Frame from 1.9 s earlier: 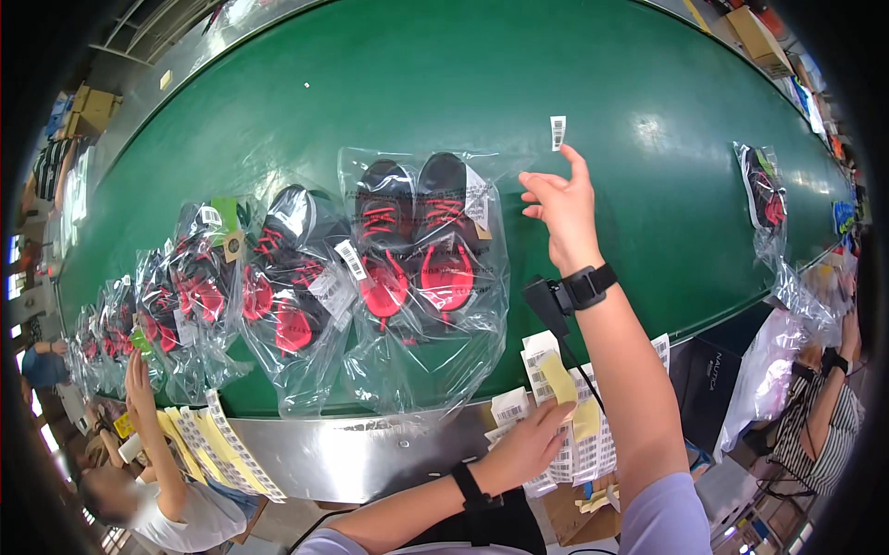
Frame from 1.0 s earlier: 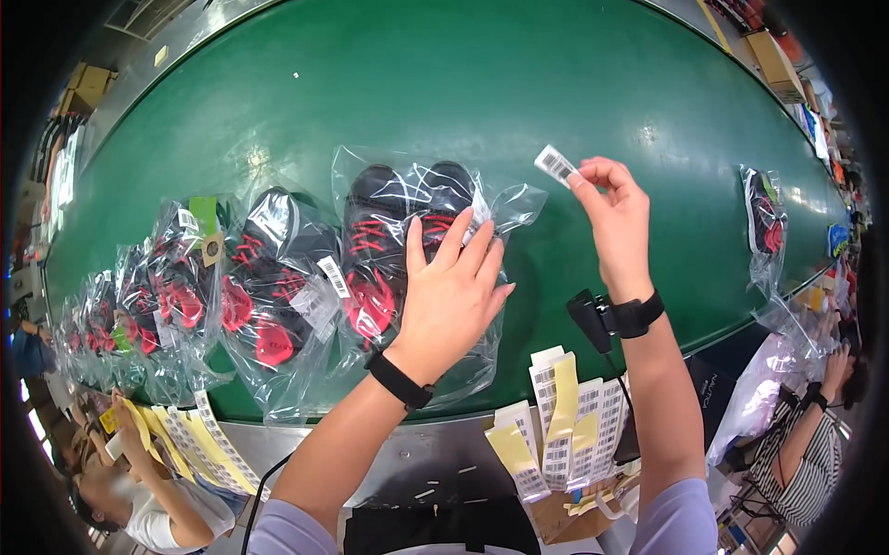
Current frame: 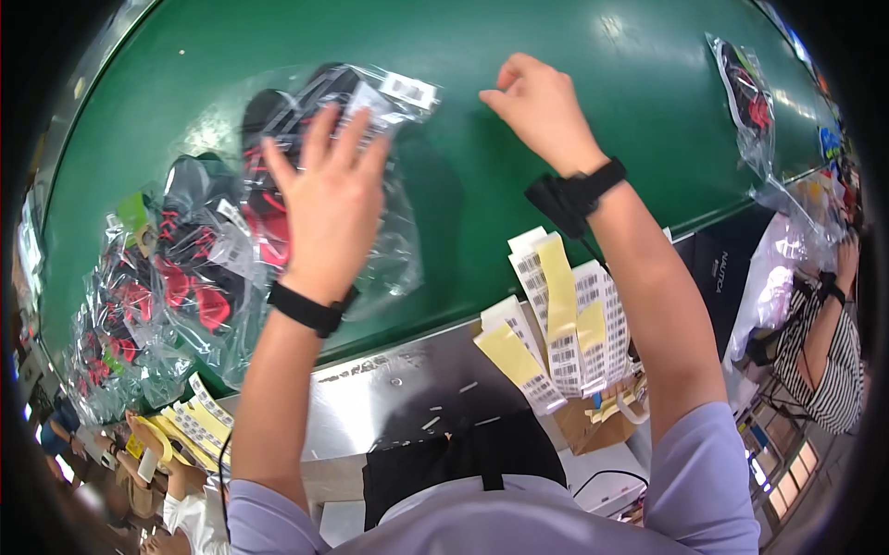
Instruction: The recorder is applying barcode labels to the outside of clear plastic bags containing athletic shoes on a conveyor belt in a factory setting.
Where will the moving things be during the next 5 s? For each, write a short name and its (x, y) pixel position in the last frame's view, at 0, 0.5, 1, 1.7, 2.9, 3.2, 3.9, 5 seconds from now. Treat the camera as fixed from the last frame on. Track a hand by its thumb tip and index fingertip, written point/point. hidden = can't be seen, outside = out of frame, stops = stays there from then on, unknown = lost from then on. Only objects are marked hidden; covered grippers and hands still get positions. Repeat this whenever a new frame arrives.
bagged black and red shoes with white tag: (322, 187) (240, 200) stops
small barcode label: (407, 90) (379, 91) stops
label strip with folded yellow backing: (551, 305) (551, 305) (549, 307) (549, 307) (552, 306) (553, 306) (547, 305) (573, 301)
left hand: (366, 172)/(377, 140) (458, 354)/(471, 342) (534, 354)/(555, 329) (545, 345)/(552, 321) (554, 353)/(572, 311) (560, 361)/(573, 312) (553, 359)/(559, 311) (371, 239)/(350, 192)
right hand: (490, 94)/(508, 90) (584, 358)/(587, 358) (563, 357)/(575, 341) (574, 361)/(579, 341) (575, 342)/(578, 337) (576, 343)/(579, 337) (691, 149)/(731, 129) (491, 83)/(519, 44)

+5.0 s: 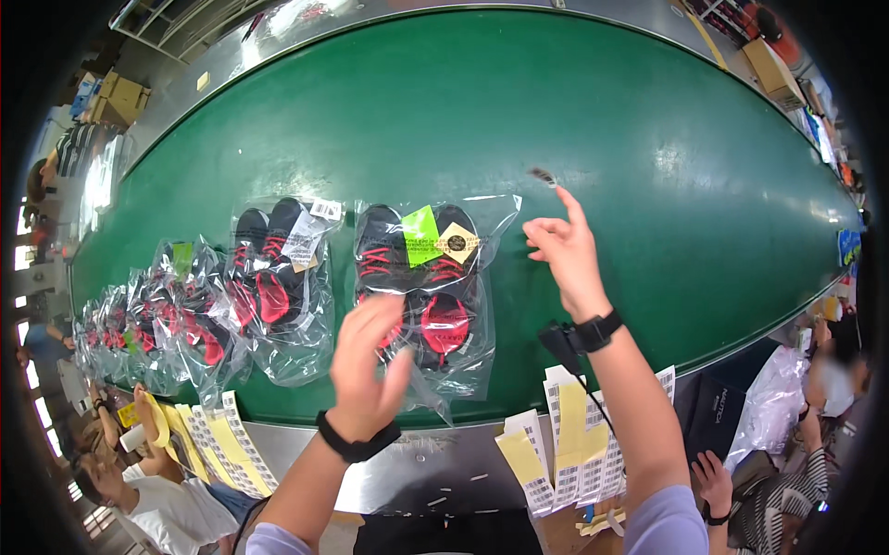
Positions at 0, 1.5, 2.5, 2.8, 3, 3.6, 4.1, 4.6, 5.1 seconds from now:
bagged black and red shoes with green tag: (421, 289) (367, 272) (296, 274) stops
small barcode label: (543, 178) (428, 218) (491, 251) stops
label strip with folded yellow backing: (568, 433) (568, 433) (586, 441) (584, 440) (582, 441) (576, 439) (577, 438) stops
left hand: (409, 350)/(400, 311) (378, 270)/(389, 235) (560, 395)/(560, 387) (565, 391)/(561, 382) (567, 403)/(567, 386) (555, 408)/(572, 384) (561, 398)/(565, 387) (517, 426)/(504, 430) (502, 439)/(497, 418)
right hand: (527, 229)/(556, 191) (586, 295)/(592, 274) (565, 446)/(593, 419) (559, 447)/(580, 419) (550, 451)/(566, 426) (577, 425)/(585, 414) (586, 406)/(590, 407) (588, 433)/(588, 430) (530, 501)/(528, 500)

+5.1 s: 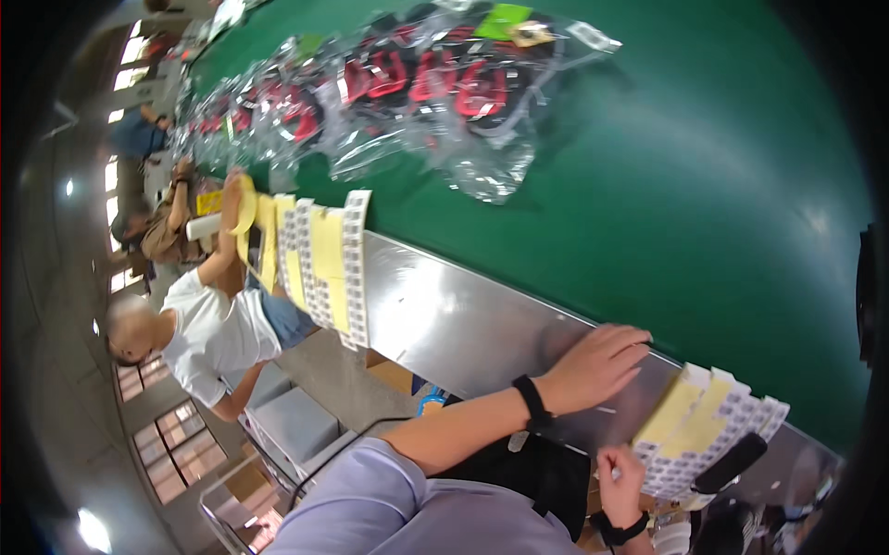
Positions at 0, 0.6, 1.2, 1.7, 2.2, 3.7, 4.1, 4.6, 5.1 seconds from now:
long barcode label strip: (356, 271) (356, 271) (356, 271) (356, 271) (356, 271) (356, 271) (356, 271) (388, 252) (442, 311)
left hand: (630, 377)/(640, 351) (459, 348)/(487, 333) (456, 328)/(472, 311) (456, 317)/(472, 298) (463, 314)/(478, 297) (386, 295)/(392, 293) (381, 310)/(387, 314) (399, 254)/(380, 245) (443, 306)/(442, 296)
right hand: (604, 459)/(603, 456) (542, 435)/(546, 437) (546, 375)/(549, 376) (578, 352)/(580, 352) (602, 347)/(605, 347) (531, 399)/(531, 394) (539, 400)/(539, 396) (518, 400)/(519, 394) (501, 386)/(505, 380)

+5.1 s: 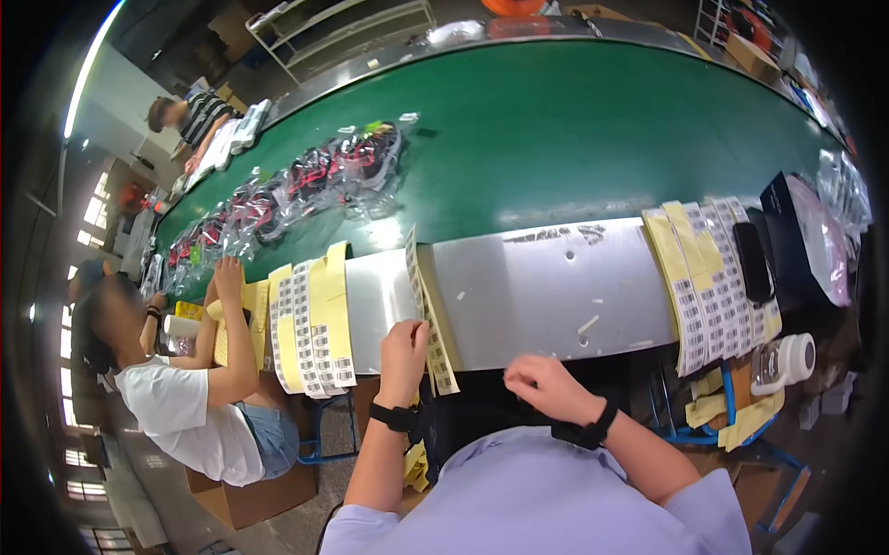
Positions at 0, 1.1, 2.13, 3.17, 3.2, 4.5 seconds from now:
long barcode label strip: (425, 312) (472, 316) (454, 327) (580, 320) (594, 319) (437, 249)
long barcode label strip: (439, 333) (481, 328) hidden (431, 213) (434, 213) hidden
left hand: (424, 324)/(421, 325) (476, 334)/(470, 336) (408, 257)/(443, 249) (385, 162)/(412, 151) (394, 161)/(413, 151) (401, 181)/(414, 165)
right hand: (512, 385)/(512, 379) (486, 342)/(486, 336) (455, 319)/(446, 333) (591, 315)/(585, 322) (597, 308)/(589, 314) (492, 303)/(483, 296)

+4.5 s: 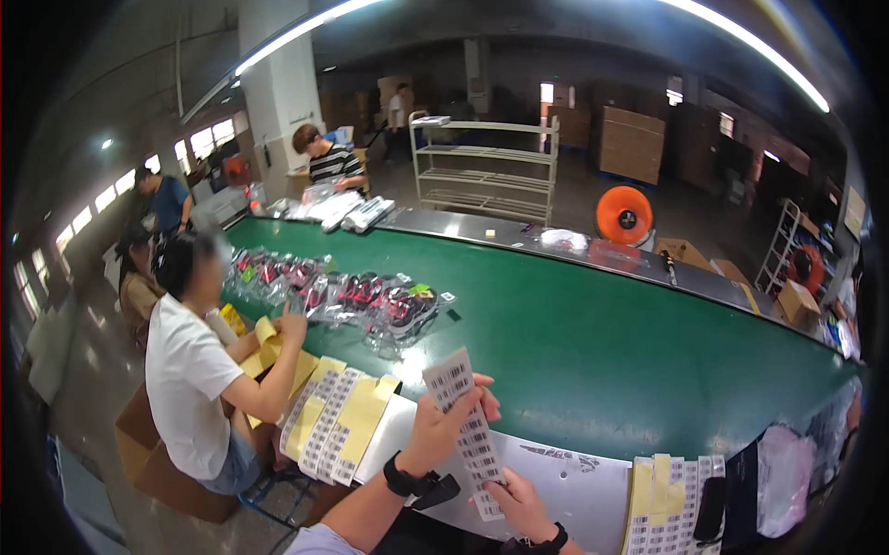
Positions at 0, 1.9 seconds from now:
long barcode label strip: (469, 437) (346, 429)
left hand: (479, 394)/(490, 384) (323, 405)/(319, 397)
right hand: (485, 487)/(480, 480) (540, 516)/(541, 513)

